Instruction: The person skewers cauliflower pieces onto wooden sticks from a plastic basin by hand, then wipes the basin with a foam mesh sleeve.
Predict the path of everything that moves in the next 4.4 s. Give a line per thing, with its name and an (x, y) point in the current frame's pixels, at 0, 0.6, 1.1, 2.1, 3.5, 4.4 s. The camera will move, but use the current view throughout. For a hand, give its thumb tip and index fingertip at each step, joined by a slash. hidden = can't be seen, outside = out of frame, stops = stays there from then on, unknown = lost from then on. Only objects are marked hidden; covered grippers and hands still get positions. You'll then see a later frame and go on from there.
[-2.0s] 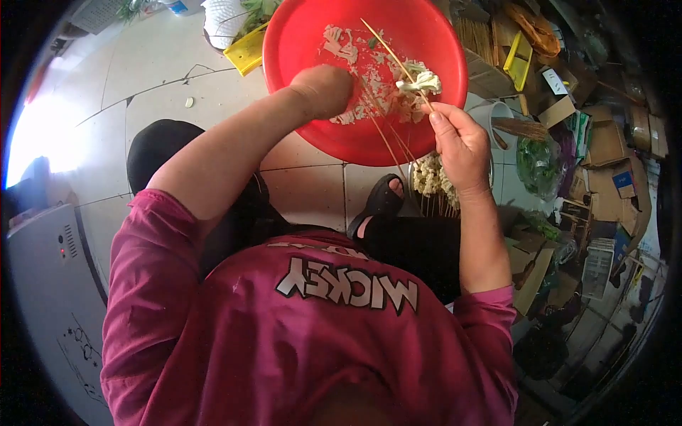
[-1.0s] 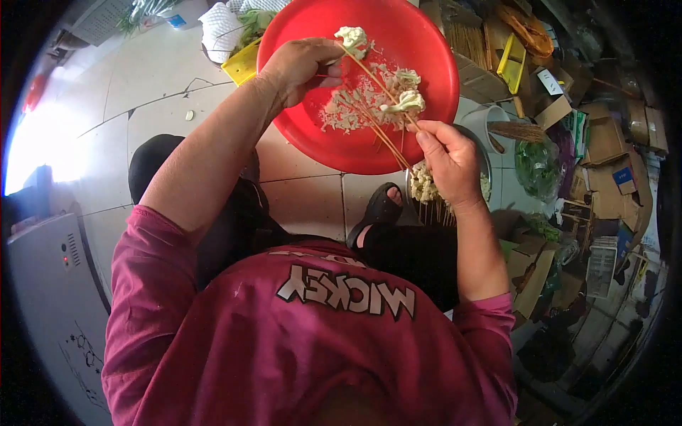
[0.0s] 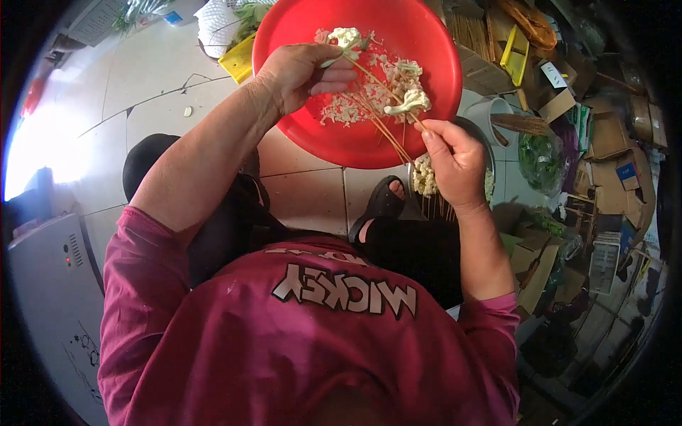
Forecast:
wooden skewer: (387, 89) (374, 84) (407, 68) (398, 73) (380, 73) (382, 75)
cauliflower floret: (410, 102) (396, 94) (428, 85) (420, 90) (397, 94) (407, 94)
cauliflower floret: (344, 42) (378, 73) (412, 62) (404, 69) (382, 71) (387, 70)
cauliflower floret: hidden hidden hidden (350, 48) (336, 18) (333, 16)
spare wooden skewers: (384, 130) (384, 130) (384, 130) (350, 115) (388, 129) (388, 129)
left hand: (334, 48)/(344, 56) (367, 76)/(373, 85) (344, 71)/(329, 62) (351, 50)/(347, 41) (326, 14)/(330, 11) (320, 13)/(319, 8)
right hand: (426, 132)/(421, 125) (410, 126)/(406, 120) (438, 117)/(434, 107) (433, 120)/(424, 118) (411, 125)/(407, 122) (420, 126)/(417, 116)

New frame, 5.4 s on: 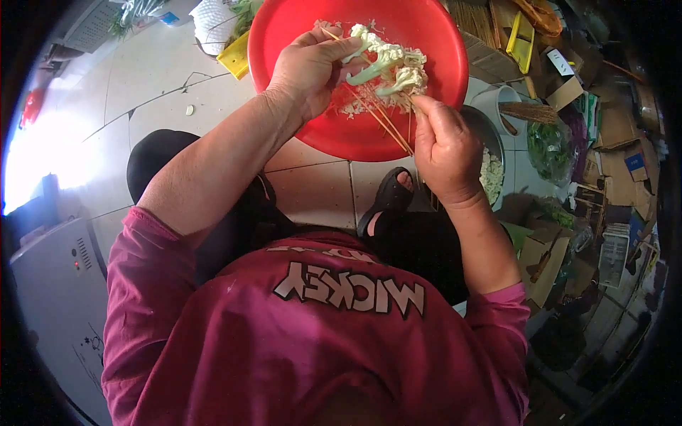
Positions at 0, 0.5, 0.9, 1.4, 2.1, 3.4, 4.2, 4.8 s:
wooden skewer: (377, 66) (407, 53) (414, 62) (413, 64) (399, 65) (388, 77) (381, 74) (377, 68)
cauliflower floret: (403, 82) (433, 79) (435, 83) (430, 88) (423, 90) (416, 99) (407, 91) (397, 92)
cauliflower floret: (383, 61) (418, 52) (420, 57) (415, 63) (407, 67) (397, 77) (390, 71) (391, 65)
cauliflower floret: (361, 40) (401, 27) (404, 32) (396, 43) (386, 49) (379, 54) (376, 53) (374, 46)
cauliflower floret: hidden hidden hidden hidden (353, 58) (360, 28) (364, 35) (361, 28)
left hand: (351, 39)/(344, 35) (343, 16)/(349, 23) (332, 83)/(338, 82) (336, 99)/(340, 92) (341, 70)/(336, 64) (344, 30)/(355, 39) (352, 41)/(356, 46) (376, 64)/(376, 50)
right hand: (423, 114)/(418, 96) (433, 107)/(428, 104) (438, 111)/(431, 104) (439, 113)/(432, 106) (431, 116)/(428, 112) (423, 125)/(423, 115) (413, 120)/(412, 110) (404, 120)/(402, 109)

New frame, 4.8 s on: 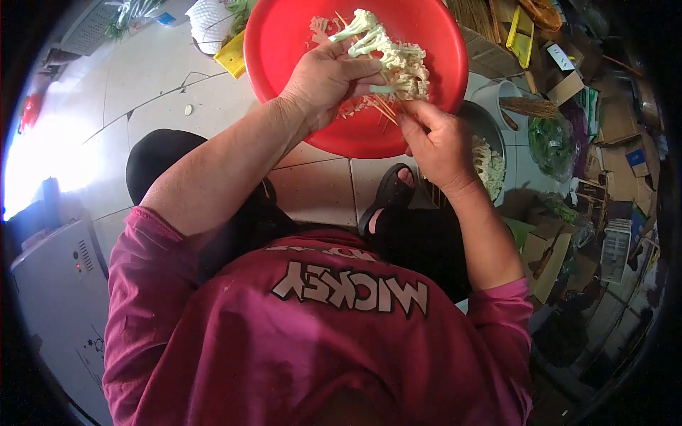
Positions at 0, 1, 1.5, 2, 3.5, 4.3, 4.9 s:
left hand: (374, 59)/(374, 45) (384, 78)/(376, 60) (382, 73)/(370, 60) (385, 72)/(372, 55) (333, 42)/(325, 28) (321, 59)/(314, 55) (326, 68)/(323, 61)
right hand: (404, 116)/(402, 105) (401, 114)/(399, 103) (399, 112)/(397, 106) (408, 111)/(406, 104) (414, 129)/(418, 120) (412, 136)/(414, 131) (412, 137)/(413, 133)

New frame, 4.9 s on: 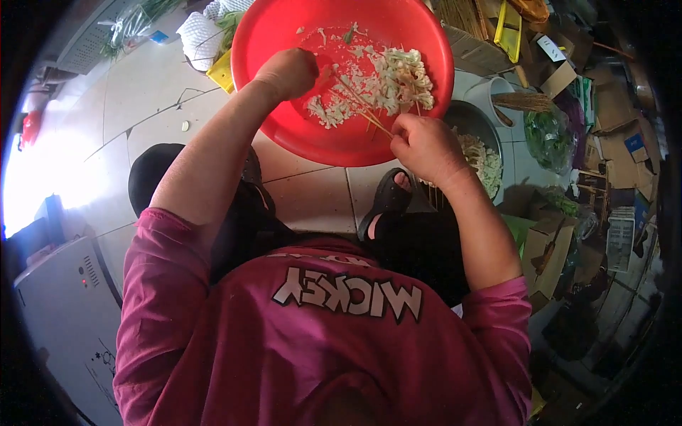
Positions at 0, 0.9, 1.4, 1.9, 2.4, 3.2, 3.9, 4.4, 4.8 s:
wooden skewer: (367, 115) (390, 96) (380, 72) (372, 71) (371, 72) (368, 83) (371, 86) (375, 60) (391, 59)
cauliflower floret: hidden (337, 46) (316, 16) (317, 14) (318, 15) (328, 27) (334, 32) (391, 68) (405, 66)
left hand: (312, 79)/(309, 72) (330, 44)/(332, 41) (303, 22)/(308, 10) (300, 18)/(304, 10) (302, 18)/(306, 11) (312, 29)/(309, 25) (319, 34)/(312, 29) (355, 50)/(355, 44) (320, 75)/(317, 71)
right hand: (399, 141)/(400, 137) (426, 119)/(424, 121) (445, 122)/(435, 118) (426, 121)/(413, 119) (424, 122)/(416, 123) (409, 126)/(401, 126) (410, 124)/(403, 124) (411, 107)/(405, 102) (422, 106)/(417, 102)

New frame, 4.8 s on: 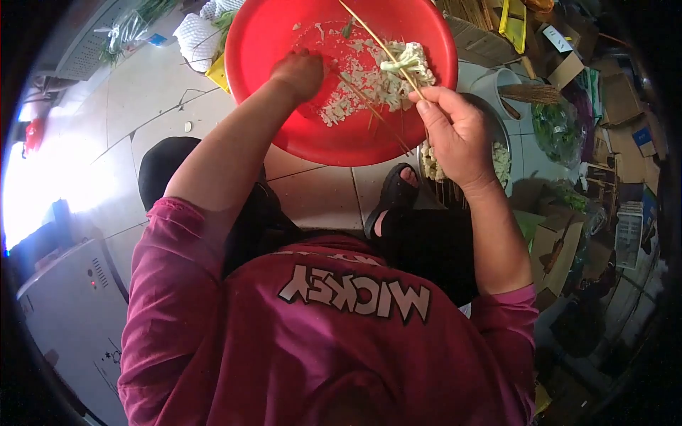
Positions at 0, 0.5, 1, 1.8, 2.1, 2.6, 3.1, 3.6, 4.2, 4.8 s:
wooden skewer: (388, 53) (373, 72) (362, 67) (369, 71) (371, 74) (366, 69) (364, 67) (417, 50) (430, 61) (418, 80)
cauliflower floret: (404, 61) (393, 78) (386, 74) (393, 79) (392, 81) (388, 72) (384, 71) (430, 54) (441, 66) (425, 87)
cauliflower floret: hidden (340, 39) (308, 13) (322, 16) (328, 22) (357, 46) (358, 49) (408, 30) (426, 48) (423, 63)
spare wooden skewers: (378, 116) (378, 116) (378, 116) (378, 116) (378, 116) (378, 116) (378, 116) (378, 116) (362, 142) (317, 55)
left hand: (319, 72)/(316, 67) (339, 41)/(339, 49) (294, 15)/(307, 17) (307, 16)/(314, 18) (313, 20)/(320, 20) (347, 49)/(355, 54) (346, 50)/(352, 55) (338, 54)/(339, 51) (349, 123)/(353, 113) (352, 89)/(350, 78)
right hand: (423, 102)/(418, 98) (415, 116)/(411, 111) (411, 117)/(403, 112) (418, 121)/(408, 116) (415, 123)/(408, 116) (408, 119)/(404, 110) (406, 115)/(402, 106) (442, 98)/(435, 92) (446, 96)/(446, 97) (415, 119)/(422, 119)

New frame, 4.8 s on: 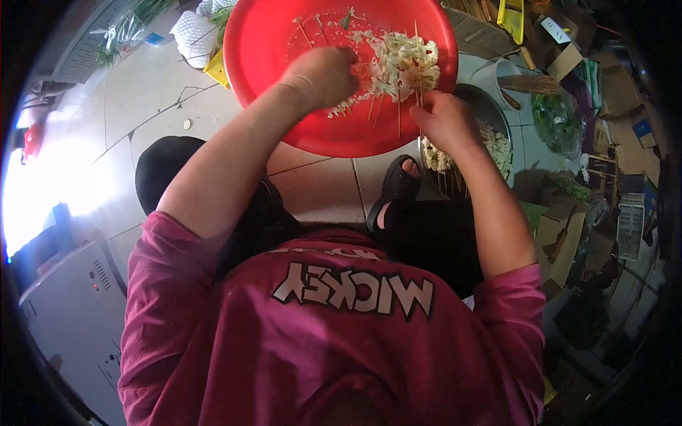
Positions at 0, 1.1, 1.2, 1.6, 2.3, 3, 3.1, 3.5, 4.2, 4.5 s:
wooden skewer: (418, 69) hidden hidden hidden hidden hidden hidden hidden (554, 147) (476, 158)
cauliflower floret: (425, 77) hidden hidden hidden hidden hidden hidden hidden (559, 158) (500, 168)
cauliflower floret: (423, 52) hidden hidden hidden hidden hidden hidden hidden (562, 128) (489, 132)
bunch of cauliflower skewers: (401, 66) (415, 43) (436, 39) (544, 81) (572, 156) (501, 160) (503, 161) (494, 157) (533, 205) (533, 205)
spare wooden skewers: (317, 45) (345, 67) stops
left hand: (353, 79)/(350, 69) (432, 107)/(436, 90) (428, 90)/(435, 79) (356, 8)/(364, 8) (137, 62)/(149, 52) (128, 84)/(146, 71) (134, 80)/(151, 66) (155, 58)/(169, 50) (324, 69)/(336, 59) (485, 188)/(485, 150)
right hand: (416, 108)/(423, 108) (455, 87)/(447, 94) (471, 89)/(464, 98) (547, 114)/(539, 111) (562, 179)/(557, 171) (492, 184)/(483, 187) (493, 188)/(485, 193) (499, 194)/(492, 189) (540, 211)/(540, 192) (489, 242)/(498, 221)

